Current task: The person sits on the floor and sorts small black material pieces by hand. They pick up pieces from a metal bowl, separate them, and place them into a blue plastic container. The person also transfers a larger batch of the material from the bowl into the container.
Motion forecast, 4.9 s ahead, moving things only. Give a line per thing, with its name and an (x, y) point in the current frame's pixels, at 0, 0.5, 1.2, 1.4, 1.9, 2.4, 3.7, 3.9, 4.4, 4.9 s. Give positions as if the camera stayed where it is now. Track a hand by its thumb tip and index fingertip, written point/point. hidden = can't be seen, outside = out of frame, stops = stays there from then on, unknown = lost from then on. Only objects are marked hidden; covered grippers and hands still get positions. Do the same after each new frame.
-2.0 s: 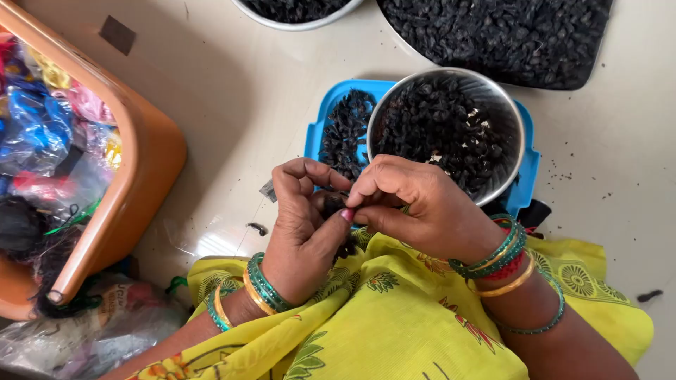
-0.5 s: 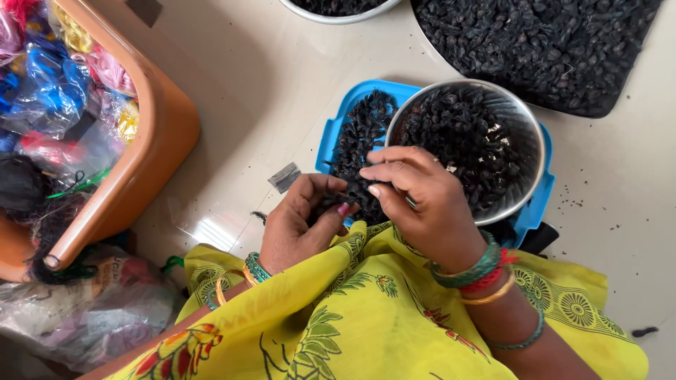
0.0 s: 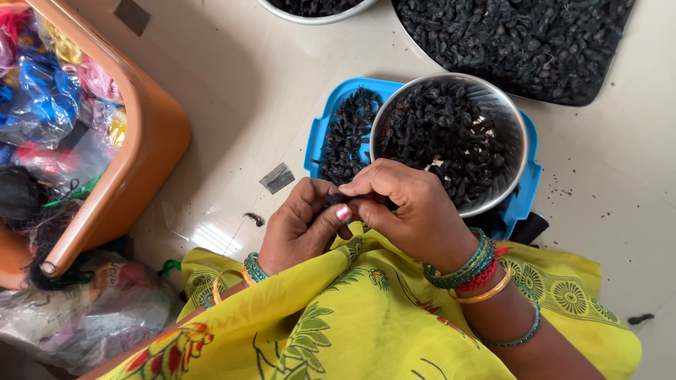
handful of black fabric pieces: (334, 199) (335, 216) (326, 202) (341, 199) (342, 202) hidden (325, 206) (324, 204) (337, 208) (327, 208)
left hand: (345, 210)/(341, 202) (336, 225)/(335, 207) (335, 211)/(344, 200) (336, 208)/(339, 199) (341, 211)/(338, 207) (323, 226)/(323, 214) (339, 209)/(334, 196) (343, 206)/(335, 193) (356, 222)/(355, 200) (348, 209)/(347, 207)
right hand: (355, 204)/(349, 189) (361, 223)/(369, 219) (365, 199)/(355, 179) (351, 214)/(346, 190) (356, 209)/(364, 205) (367, 252)/(365, 249) (357, 206)/(356, 199) (357, 210)/(357, 199) stops

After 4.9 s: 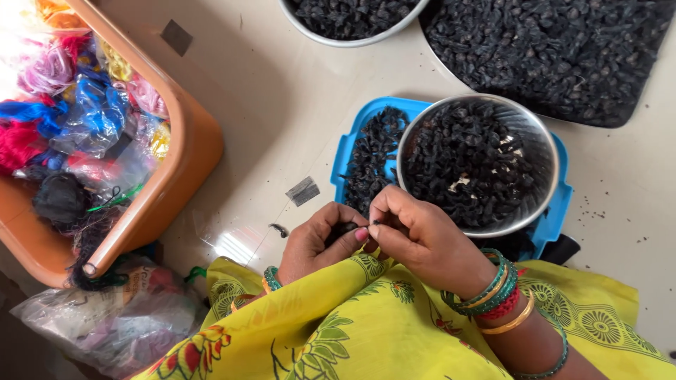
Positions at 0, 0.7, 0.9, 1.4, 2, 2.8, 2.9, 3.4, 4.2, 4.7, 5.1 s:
handful of black fabric pieces: (344, 230) (350, 225) (351, 225) (353, 226) (345, 227) (256, 166) (274, 168) (370, 247) (339, 264) (345, 256) (351, 248)
left hand: (364, 232)/(363, 230) (361, 228)/(361, 226) (360, 231)/(357, 229) (361, 234)/(363, 230) (356, 230)/(353, 226) (280, 156)/(274, 159) (293, 138)/(289, 145) (404, 230)/(412, 205) (356, 272)/(359, 264) (329, 336)/(349, 314) (312, 298)/(327, 281)
right hand: (373, 231)/(376, 228) (370, 234)/(376, 222) (365, 241)/(370, 222) (370, 231)/(370, 221) (362, 237)/(369, 228) (361, 279)/(358, 268) (366, 233)/(362, 223) (439, 173)/(421, 165) (375, 282)/(372, 269) (392, 330)/(393, 320) (474, 318)/(473, 313)

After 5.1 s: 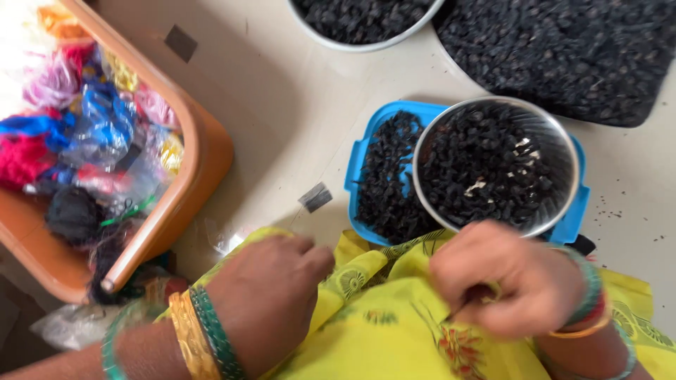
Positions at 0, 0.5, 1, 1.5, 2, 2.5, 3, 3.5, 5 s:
handful of black fabric pieces: (350, 246) (357, 235) (340, 226) (340, 260) (367, 279) (349, 256) (357, 241) (354, 238) (334, 241)
left hand: (312, 296)/(327, 279) (365, 231)/(385, 224) (371, 234)/(356, 203) (352, 268)/(355, 228) (356, 282)/(369, 251) (356, 266)/(367, 231) (362, 249)/(367, 181) (365, 249)/(366, 237) (358, 250)/(358, 238)
right hand: (472, 314)/(471, 309) (399, 192)/(388, 178) (383, 244)/(376, 222) (372, 280)/(375, 263) (385, 300)/(391, 297) (408, 202)/(401, 187) (389, 244)/(367, 220) (392, 255)/(393, 238) (432, 190)/(415, 171)

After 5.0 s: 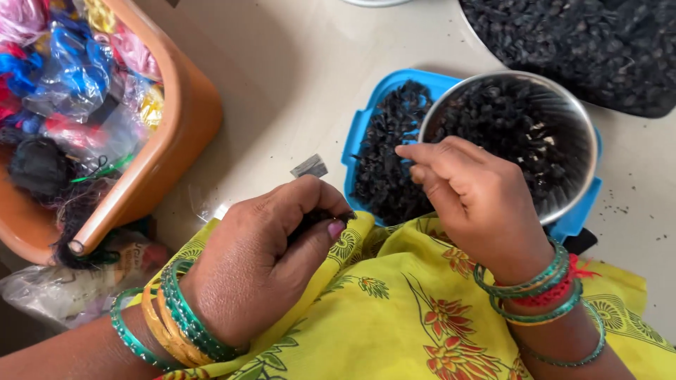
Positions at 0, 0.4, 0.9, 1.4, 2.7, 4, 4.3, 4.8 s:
handful of black fabric pieces: (312, 222) (324, 220) (329, 228) (300, 233) (317, 214) (286, 224) (307, 203) (307, 210)
left hand: (337, 231)/(338, 219) (346, 227)/(331, 193) (336, 239)/(339, 203) (320, 241)/(313, 199) (345, 225)/(343, 212) (313, 230)/(317, 201) (315, 214)/(319, 183) (289, 191)/(293, 177)
right hand: (420, 169)/(403, 148) (359, 228)/(351, 186) (361, 242)/(364, 236) (409, 214)/(403, 209) (371, 234)/(375, 228) (326, 234)/(310, 201) (339, 219)/(344, 206) (347, 264)/(368, 258)

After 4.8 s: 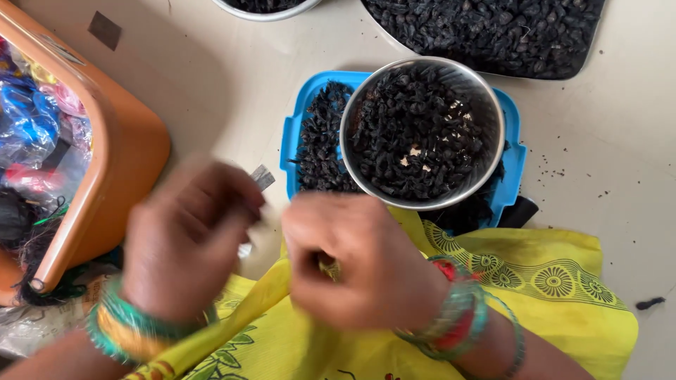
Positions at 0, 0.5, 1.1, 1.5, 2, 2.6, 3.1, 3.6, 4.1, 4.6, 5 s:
handful of black fabric pieces: (268, 223) (274, 228) (264, 241) (275, 236) (254, 229) (280, 244) (281, 229) (256, 221) (235, 214) hidden hidden
small black fabric piece: hidden hidden hidden hidden hidden hidden hidden hidden (352, 137) (343, 146) (369, 150)
left hand: (249, 206)/(250, 191) (277, 238)/(283, 216) (288, 249)/(277, 185) (281, 240)/(280, 206) (264, 235)/(265, 209) (273, 233)/(273, 212) (289, 242)/(281, 205) (240, 209)/(249, 199) (258, 226)/(262, 216) (272, 225)/(284, 222) (250, 209)/(261, 207)
right hand: (302, 276)/(319, 268) (324, 184)/(321, 166) (302, 248)/(290, 238) (311, 259)/(314, 252) (353, 181)/(353, 166) (294, 220)/(267, 198) (302, 232)/(300, 224) (326, 242)/(324, 240) (364, 140)/(356, 129) (359, 140)/(345, 134) (371, 153)/(362, 151)

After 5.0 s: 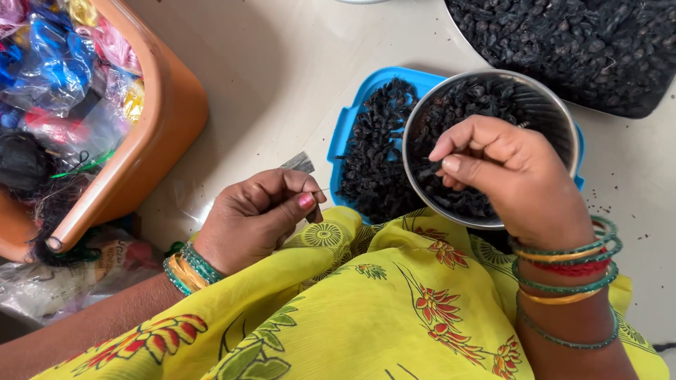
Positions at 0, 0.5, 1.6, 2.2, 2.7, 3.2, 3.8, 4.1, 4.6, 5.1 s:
small black fabric piece: (444, 161) (439, 150) (411, 161) (384, 183) hidden hidden hidden hidden hidden hidden
small clump of black fabric pieces: hidden hidden hidden hidden hidden hidden (356, 193) (371, 192) (356, 207) (368, 214)
left hand: (307, 196)/(316, 197) (333, 209)/(345, 146) (347, 187)/(352, 195) (348, 182)/(355, 186) (327, 172)/(335, 181) (325, 169)/(334, 178) (326, 169)/(334, 179) (349, 200)/(344, 185) (343, 200)/(337, 203) (332, 194)/(328, 199)
right hand: (444, 165)/(436, 160) (450, 148)/(444, 147) (419, 166)/(413, 155) (400, 190)/(397, 176) (439, 178)/(437, 177) (451, 146)/(439, 134) (358, 206)/(344, 193) (368, 206)/(355, 194) (372, 212)/(382, 209) (381, 219)/(389, 212)

